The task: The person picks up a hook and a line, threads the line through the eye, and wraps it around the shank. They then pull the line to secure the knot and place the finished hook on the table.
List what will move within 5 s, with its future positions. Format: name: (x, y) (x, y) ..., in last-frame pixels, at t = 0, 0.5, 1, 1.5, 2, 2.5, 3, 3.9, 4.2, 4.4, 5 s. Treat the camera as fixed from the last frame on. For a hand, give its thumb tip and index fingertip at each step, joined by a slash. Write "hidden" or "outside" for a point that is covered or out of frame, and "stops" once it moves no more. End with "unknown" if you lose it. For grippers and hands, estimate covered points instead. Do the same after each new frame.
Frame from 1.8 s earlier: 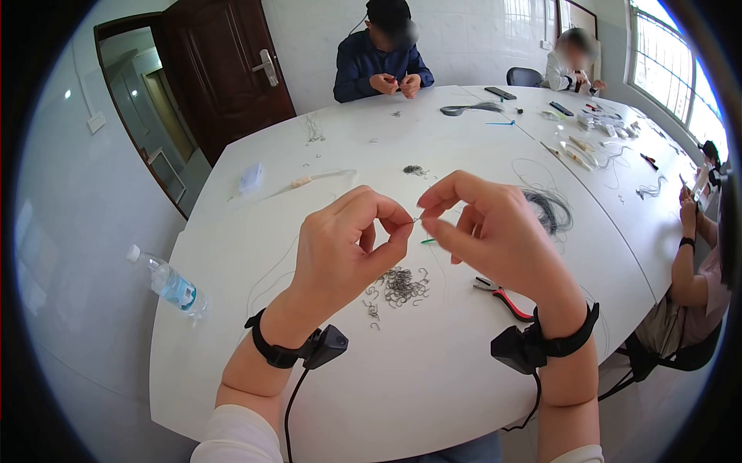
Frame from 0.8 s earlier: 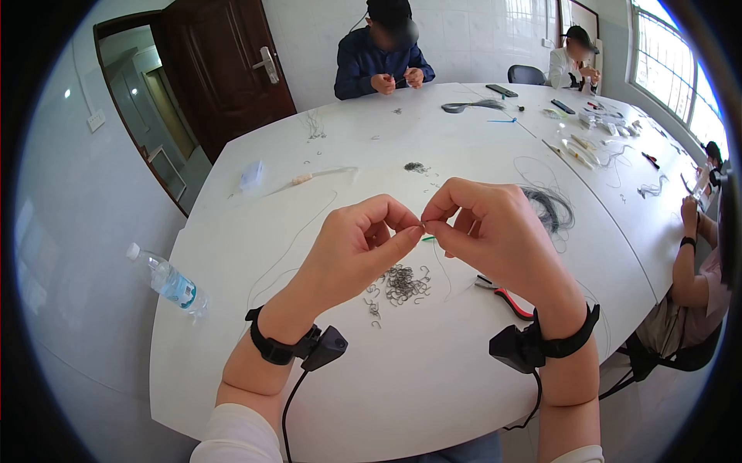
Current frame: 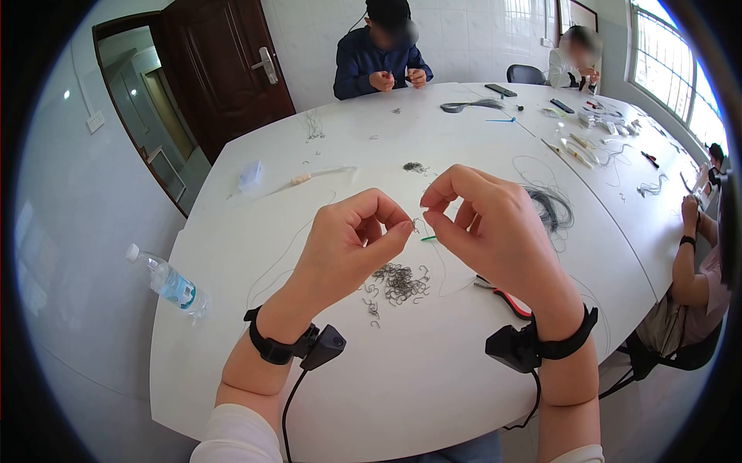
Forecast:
thin gray fishing line: (417, 223) (416, 225) (417, 223) (419, 214) (418, 218) (434, 222) (424, 220) (413, 246) (411, 237) (417, 243) (411, 237)
left hand: (410, 229)/(402, 233) (409, 234)/(400, 233) (405, 232)/(396, 230) (401, 231)/(392, 229) (403, 231)/(393, 230) (410, 246)/(405, 247) (416, 232)/(405, 234) (403, 248)/(391, 245) (403, 242)/(391, 241) (400, 241)/(391, 240) (396, 239)/(388, 237)
right hand: (438, 220)/(439, 215) (432, 229)/(437, 226) (438, 227)/(443, 223) (445, 215)/(453, 209) (443, 218)/(448, 218) (450, 209)/(457, 206) (446, 215)/(450, 212) (430, 248)/(429, 237) (425, 245)/(428, 243) (440, 246)/(444, 242) (434, 245)/(434, 228)

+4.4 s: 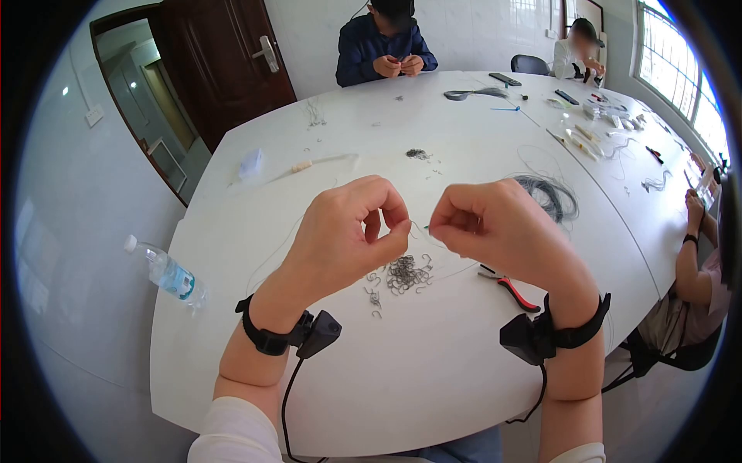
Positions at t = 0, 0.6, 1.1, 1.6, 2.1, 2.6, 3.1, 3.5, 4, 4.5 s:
thin gray fishing line: (421, 230) (415, 224) (455, 193) (468, 170) (424, 244) (328, 257) (338, 351) (327, 385) (321, 396) (316, 396)
left hand: (403, 228)/(394, 227) (400, 226)/(391, 224) (381, 213)/(374, 214) (284, 214)/(279, 214) (397, 212)/(404, 207) (266, 259)/(263, 256) (347, 290)/(352, 279) (315, 260)/(337, 262) (210, 323)/(209, 312) (221, 325)/(215, 301)
right hand: (445, 233)/(449, 230) (439, 232)/(439, 214) (541, 180)/(538, 191) (629, 161)/(620, 173) (446, 215)/(453, 220) (411, 254)/(419, 258) (379, 290)/(383, 292) (392, 295)/(398, 295) (392, 300)/(397, 302) (397, 301)/(400, 301)

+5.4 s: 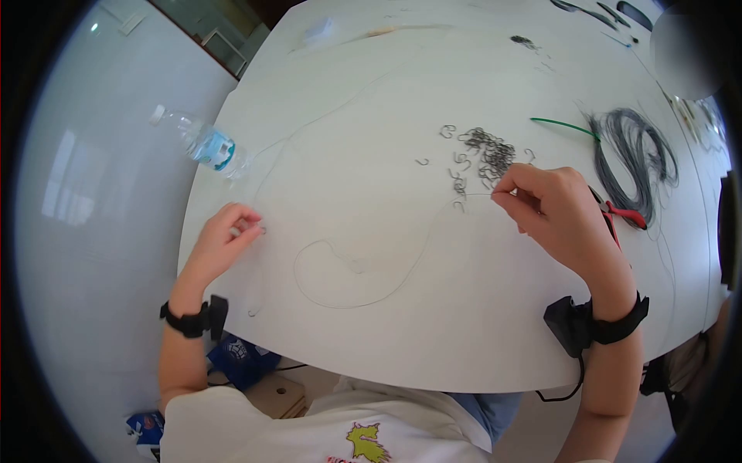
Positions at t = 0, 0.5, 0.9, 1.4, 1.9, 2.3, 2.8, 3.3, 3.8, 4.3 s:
thin gray fishing line: (365, 304) (370, 306) (391, 306) (440, 269) (438, 281) (405, 271) (403, 248) (388, 233) (397, 246) (403, 250)
small metal fishing hook: (422, 162) (422, 162) (422, 162) hidden hidden hidden hidden (422, 162) (470, 165) (461, 166)
left hand: (257, 230)/(253, 228) (253, 241)/(250, 237) (364, 274)/(366, 260) (466, 199)/(468, 198) (483, 193)/(491, 189) (469, 194)/(476, 193) (455, 176)/(456, 181) (408, 114)/(417, 124) (442, 155)/(447, 161) (452, 173)/(453, 180)
right hand: (507, 199)/(513, 200) (504, 202)/(510, 203) (496, 210)/(500, 211) (508, 196)/(510, 200) (498, 197)/(504, 200) (491, 207)/(499, 209) (519, 186)/(525, 187) (436, 166)/(437, 158) (478, 164)/(477, 167) (470, 171)/(468, 168)

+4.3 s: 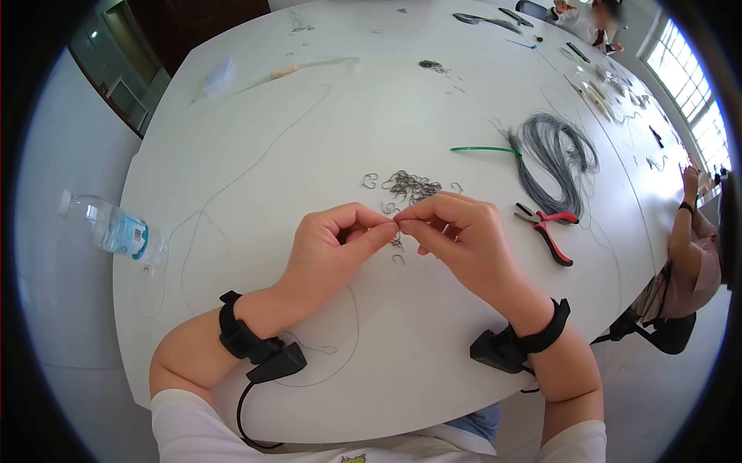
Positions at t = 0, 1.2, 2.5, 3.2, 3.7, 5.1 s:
thin gray fishing line: (357, 318) (362, 320) (365, 322) (367, 326) (368, 329) (380, 330)
small metal fishing hook: (397, 221) (400, 223) (406, 233) (414, 244) (411, 239) (463, 226)
left hand: (388, 230)/(389, 236) (387, 225)/(388, 234) (393, 236)/(391, 241) (400, 241)/(403, 242) (396, 239)/(405, 243) (429, 219)/(431, 232)
right hand: (408, 226)/(404, 222) (416, 228)/(407, 214) (416, 235)/(420, 225) (423, 250)/(436, 248) (420, 247)/(434, 245) (451, 235)/(461, 218)

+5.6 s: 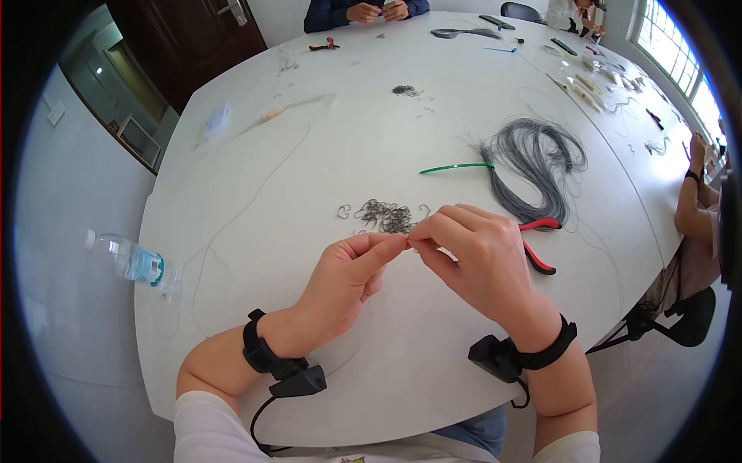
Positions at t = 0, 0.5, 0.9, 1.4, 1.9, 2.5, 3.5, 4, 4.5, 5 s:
thin gray fishing line: (369, 324) (355, 313) (371, 310) (425, 205) (460, 203) (434, 297) (428, 290) (427, 291) (424, 301) (419, 306)
small metal fishing hook: (408, 240) (402, 242) (402, 240) (360, 202) (363, 205) (419, 281) (412, 275) (411, 273) (411, 280) (408, 270)
left hand: (395, 233)/(404, 248) (395, 240)/(400, 245) (393, 238)/(398, 242) (349, 202)/(356, 210) (355, 202)/(359, 209) (409, 286)/(410, 285) (400, 279)/(398, 274) (396, 277)/(396, 276) (402, 283)/(396, 282) (393, 272)/(391, 274)
right hand: (420, 239)/(431, 243) (416, 247)/(422, 245) (407, 260)/(401, 224) (491, 190)/(474, 208) (617, 141)/(612, 135) (435, 233)/(427, 221) (442, 247)/(422, 211) (446, 247)/(426, 213) (457, 239)/(446, 230) (422, 265)/(418, 255)

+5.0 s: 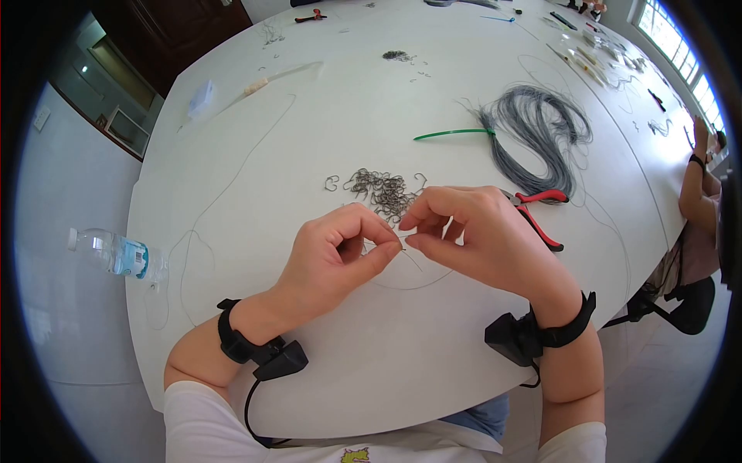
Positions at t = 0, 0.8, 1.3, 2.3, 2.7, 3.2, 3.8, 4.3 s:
small metal fishing hook: (403, 247) (398, 235) (406, 242) (401, 235) (393, 232) (391, 229) stops
left hand: (387, 249)/(385, 251) (384, 238)/(383, 241) (394, 243)/(395, 239) (381, 235)/(385, 235) (382, 232)/(379, 239) (384, 228)/(376, 237) (384, 227)/(376, 236) (368, 205)/(383, 210)
right hand: (420, 241)/(414, 229) (432, 227)/(438, 221) (415, 235)/(420, 231) (428, 237)/(434, 233) (411, 243)/(407, 216) (410, 232)/(415, 229) (411, 233)/(418, 230) (409, 226)/(416, 224)

